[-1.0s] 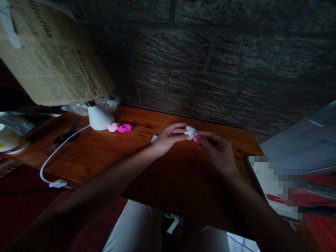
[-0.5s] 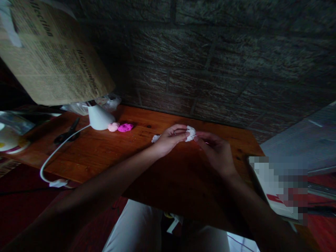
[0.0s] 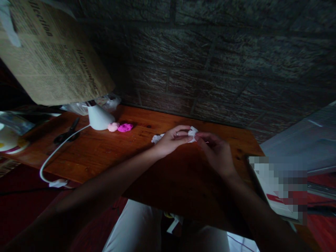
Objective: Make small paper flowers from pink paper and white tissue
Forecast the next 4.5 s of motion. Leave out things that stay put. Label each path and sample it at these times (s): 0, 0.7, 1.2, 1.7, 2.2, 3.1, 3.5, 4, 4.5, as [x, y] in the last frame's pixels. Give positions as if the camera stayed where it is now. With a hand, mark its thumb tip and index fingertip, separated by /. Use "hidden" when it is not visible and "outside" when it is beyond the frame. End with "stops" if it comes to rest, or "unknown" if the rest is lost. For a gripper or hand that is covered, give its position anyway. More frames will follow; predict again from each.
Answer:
left hand: [193, 140]/[192, 129] [193, 140]/[192, 129] [194, 140]/[192, 129] [188, 134]/[186, 127] [191, 138]/[189, 128] [191, 138]/[189, 128] [191, 137]/[191, 127] [194, 143]/[194, 128] [192, 140]/[193, 128]

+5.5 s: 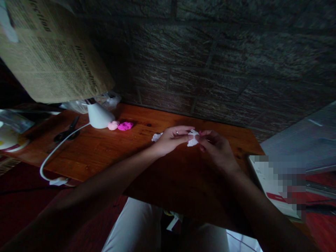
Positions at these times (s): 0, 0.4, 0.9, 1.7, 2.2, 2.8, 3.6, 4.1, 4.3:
right hand: [196, 136]/[199, 137] [199, 134]/[199, 136] [196, 135]/[198, 136] [196, 136]/[196, 129] stops

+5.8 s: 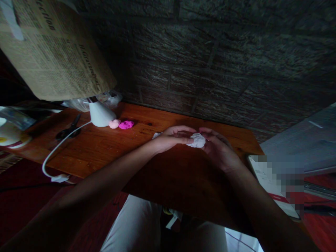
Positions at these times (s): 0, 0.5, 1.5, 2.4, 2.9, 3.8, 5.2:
left hand: [194, 143]/[197, 133] [193, 142]/[194, 132] [194, 139]/[196, 134] [193, 143]/[196, 135] [194, 139]/[195, 135] [192, 136]/[195, 130] [194, 143]/[195, 138]
right hand: [203, 135]/[201, 130] [202, 133]/[201, 129] [195, 142]/[196, 132] [191, 147]/[193, 132] [191, 147]/[192, 130] [195, 143]/[196, 128] [193, 147]/[193, 133]

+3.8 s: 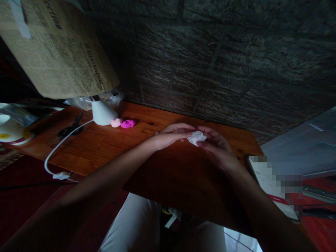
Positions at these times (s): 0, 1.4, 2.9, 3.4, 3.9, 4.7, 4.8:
left hand: [193, 136]/[196, 130] [195, 143]/[196, 138] [194, 138]/[196, 133] [194, 139]/[195, 131] [194, 140]/[195, 133] [195, 141]/[196, 133] [194, 137]/[196, 133]
right hand: [196, 143]/[198, 128] [194, 147]/[194, 133] [198, 138]/[196, 139] [197, 140]/[195, 138] [195, 141]/[194, 139] stops

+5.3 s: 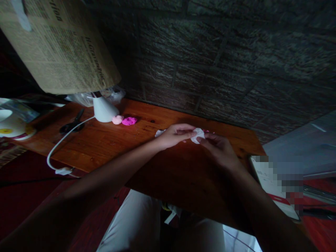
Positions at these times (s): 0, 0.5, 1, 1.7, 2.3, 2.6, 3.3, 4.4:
white tissue piece: [197, 136] [197, 134] [196, 136] [195, 144] [195, 142] [194, 141] [197, 136] [197, 135]
left hand: [197, 135]/[198, 131] [195, 131]/[195, 130] [195, 137]/[197, 127] [193, 145]/[193, 140] [196, 146]/[194, 141] [195, 144]/[193, 138] [196, 140]/[196, 132] [194, 143]/[196, 133]
right hand: [196, 139]/[193, 138] [198, 139]/[197, 139] [197, 142]/[198, 134] [198, 143]/[198, 141] [197, 142]/[198, 138] [199, 139]/[198, 134] [194, 142]/[199, 125] [195, 140]/[200, 126]

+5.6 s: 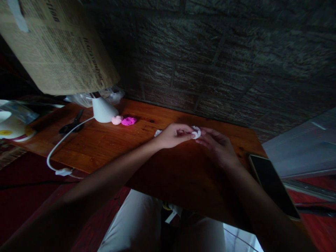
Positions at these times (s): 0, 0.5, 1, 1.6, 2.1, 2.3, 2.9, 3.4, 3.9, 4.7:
right hand: [202, 133]/[198, 130] [199, 134]/[196, 132] [199, 132]/[196, 132] [198, 132]/[199, 130] [197, 134]/[198, 130] [196, 135]/[199, 129] [196, 135]/[199, 129] [196, 135]/[200, 129] [196, 136]/[200, 129] [194, 137]/[196, 129]

